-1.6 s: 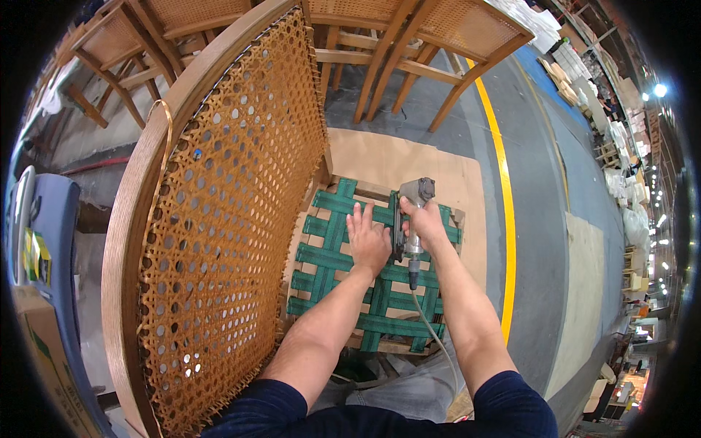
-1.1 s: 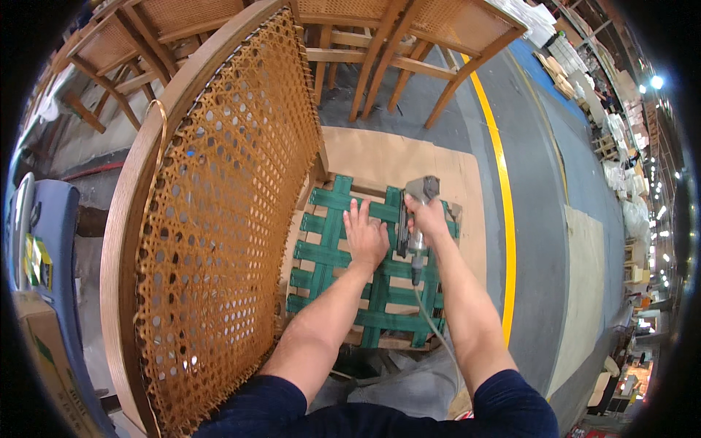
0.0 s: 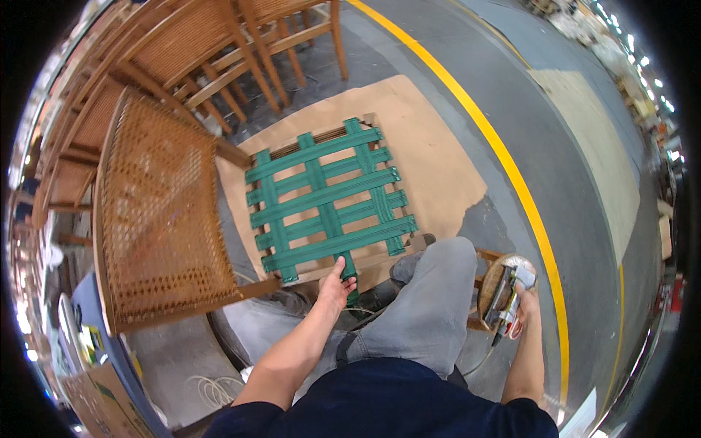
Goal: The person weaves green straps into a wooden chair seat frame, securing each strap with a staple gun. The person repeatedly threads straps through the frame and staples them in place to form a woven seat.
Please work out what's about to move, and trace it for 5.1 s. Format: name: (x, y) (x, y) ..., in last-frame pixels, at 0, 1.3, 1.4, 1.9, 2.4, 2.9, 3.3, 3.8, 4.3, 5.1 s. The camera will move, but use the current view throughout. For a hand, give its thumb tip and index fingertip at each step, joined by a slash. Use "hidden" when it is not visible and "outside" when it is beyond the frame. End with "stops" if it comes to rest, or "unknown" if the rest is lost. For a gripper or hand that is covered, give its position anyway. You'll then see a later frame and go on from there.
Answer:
gray pneumatic staple gun: (510, 293) (511, 314) (511, 314) (511, 314) (511, 314) (515, 326) (515, 302) (350, 289) (343, 289) (366, 297)
long green webbing strap: (347, 274) (350, 281) (353, 286) (352, 302) (350, 280) (354, 280) (362, 275) (366, 270) (365, 268) (366, 284)
left hand: (342, 254)/(347, 263) (343, 273)/(362, 276) (344, 271)/(358, 271) (343, 251)/(353, 251) (345, 253)/(354, 254) (348, 249)/(357, 249) (350, 246)/(357, 244) (358, 250)/(362, 247) (357, 251)/(362, 245) (367, 287)/(369, 287)
right hand: (518, 280)/(514, 280) (354, 289)/(355, 285) (347, 286)/(349, 282) (337, 276)/(341, 272) (411, 286)/(413, 284) (516, 322)/(523, 317) (519, 294)/(525, 285) (357, 282)/(362, 288) (355, 283)/(362, 284) (390, 273)/(395, 276)

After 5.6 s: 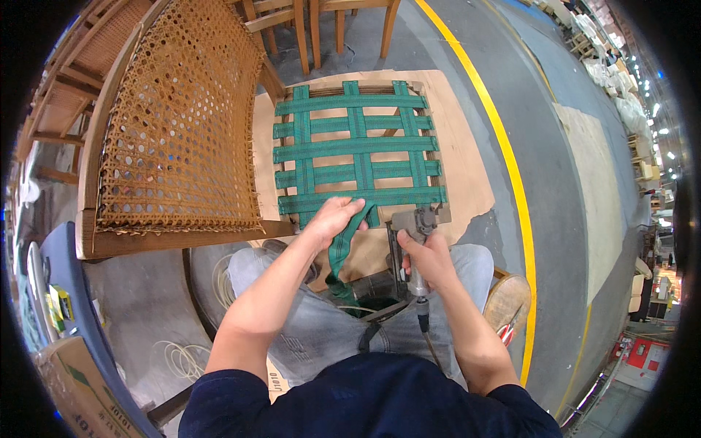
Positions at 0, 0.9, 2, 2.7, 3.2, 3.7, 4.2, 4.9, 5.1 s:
gray pneumatic staple gun: (414, 245) (383, 239) (521, 311) (522, 297) stops
red and white scissors: (507, 330) (507, 330) (507, 330) (499, 338) (490, 269) (390, 228) (534, 311) (512, 324) hidden
long green webbing strap: (348, 232) (348, 234) (340, 236) (343, 240) (348, 234) (345, 242) (341, 242) (341, 252) (354, 242)
left hand: (363, 204)/(366, 216) (367, 193)/(375, 205) (351, 216)/(355, 214) (357, 218)/(359, 222) (358, 196)/(361, 209) (355, 206)/(359, 216) (322, 209)/(334, 214) (334, 222)/(341, 224) (346, 220)/(353, 222)
right hand: (399, 233)/(400, 239) (376, 233)/(382, 237) (518, 288)/(508, 289) (490, 347)/(506, 331) (474, 281)/(489, 259) (393, 238)/(391, 218) (519, 297)/(532, 293) (533, 276)/(544, 268) (525, 234)/(534, 223)

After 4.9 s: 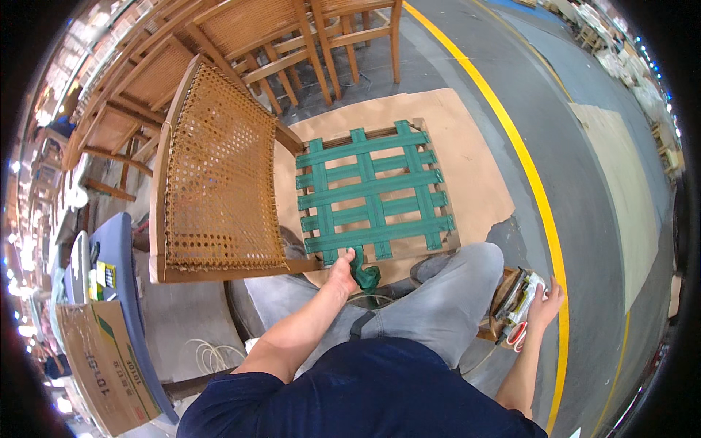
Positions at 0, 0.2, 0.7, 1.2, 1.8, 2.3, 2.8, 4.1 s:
long green webbing strap: (360, 269) (369, 261) (373, 242) (367, 231) (354, 207) (349, 209) (353, 195) (345, 194)
left hand: (352, 245)/(360, 246) (361, 243)/(368, 244) (358, 214)/(361, 214) (364, 234)/(365, 228) (319, 168)/(334, 164) (322, 168)/(331, 161) (339, 168)/(330, 153) (331, 153)/(328, 151)
right hand: (541, 285)/(553, 276) (527, 245)/(538, 233) (398, 199)/(397, 192) (355, 201)/(360, 204) (352, 172)/(350, 167) (343, 166)/(348, 166) (347, 149)/(352, 153) (339, 146)/(339, 143)

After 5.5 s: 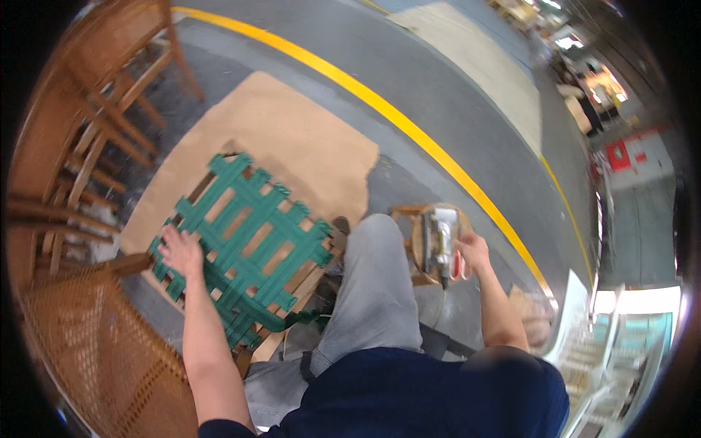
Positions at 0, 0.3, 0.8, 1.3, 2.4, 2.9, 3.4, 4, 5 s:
gray pneumatic staple gun: (439, 240) (446, 239) (448, 171) (186, 203) (184, 214) (187, 218) (185, 223) (194, 212) (444, 237)
long green webbing strap: (225, 287) (225, 290) (229, 295) (233, 303) (183, 281) (183, 281) (183, 281) (183, 281) (279, 322)
left hand: (184, 230)/(166, 222) (186, 222)/(170, 215) (189, 223)/(171, 218) (188, 227)/(175, 213) (213, 260)/(205, 264) (212, 259)/(210, 262) (211, 260)/(210, 262) (214, 259)/(212, 261) (254, 302)/(262, 303)
right hand: (458, 239)/(463, 235) (443, 240)/(447, 231) (430, 164)/(434, 154) (160, 201)/(172, 200) (155, 214)/(166, 214) (160, 218)/(171, 217) (158, 227)/(169, 223) (167, 217)/(177, 216) (448, 214)/(440, 218)

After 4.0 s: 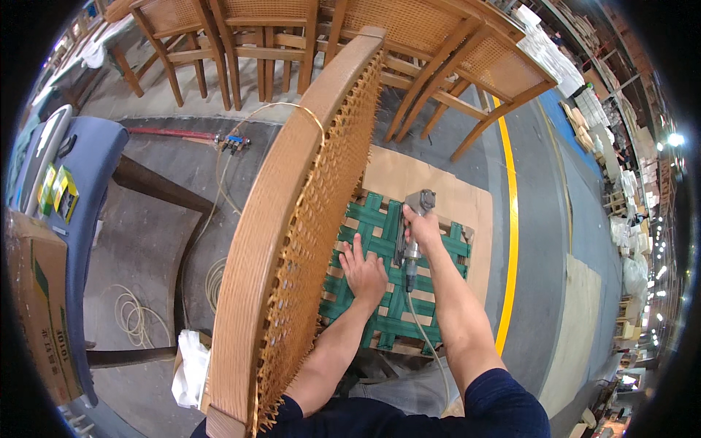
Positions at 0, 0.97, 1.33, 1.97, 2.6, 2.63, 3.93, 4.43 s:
gray pneumatic staple gun: (414, 227) (461, 407) (483, 376) (426, 302) (437, 311) stops
long green webbing strap: (387, 250) (352, 340) (357, 335) (340, 344) (349, 333) stops
left hand: (379, 259)/(373, 257) (347, 307)/(340, 310) (355, 303)/(348, 300) (336, 348)/(334, 351) (335, 336)/(347, 344) (336, 335)/(349, 343) (334, 302)/(348, 307) (347, 301)/(357, 309)
right hand: (402, 204)/(405, 212) (482, 398)/(473, 395) (504, 365)/(494, 361) (430, 298)/(435, 299) (337, 343)/(343, 337) (336, 344)/(341, 338) (344, 372)/(345, 365) (440, 310)/(451, 300)

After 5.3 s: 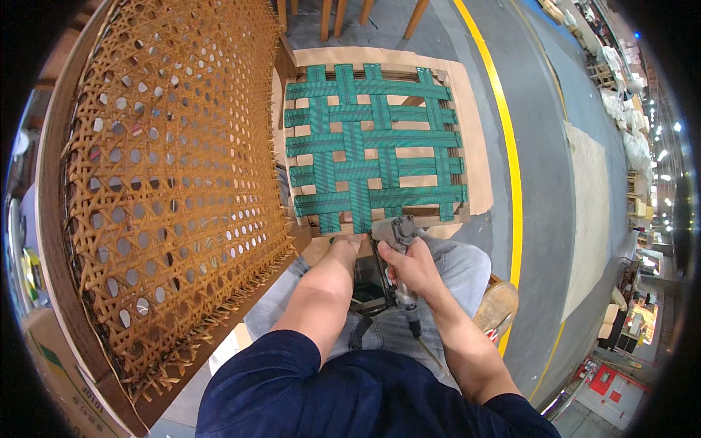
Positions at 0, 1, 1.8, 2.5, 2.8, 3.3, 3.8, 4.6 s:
gray pneumatic staple gun: (399, 258) (406, 260) (409, 253) (385, 249) (381, 247) (524, 225) (490, 308) (490, 309)
red and white scissors: (496, 330) (496, 330) (496, 330) (496, 330) (496, 330) (496, 330) (496, 330) (508, 341)
long green webbing strap: (363, 224) (360, 223) (352, 225) (349, 225) (350, 230) (351, 232) (341, 242) (341, 236)
left hand: (361, 207)/(371, 217) (367, 221)/(371, 233) (349, 185)/(350, 202) (350, 185)/(351, 200) (349, 186)/(350, 199) (363, 237)/(352, 229) (349, 232)/(335, 233) (345, 210)/(352, 213)
right hand: (380, 244)/(382, 252) (392, 244)/(392, 250) (396, 235)/(398, 244) (369, 238)/(375, 240) (364, 241)/(372, 242) (523, 206)/(519, 214) (507, 297)/(495, 297) (495, 336)/(504, 330)

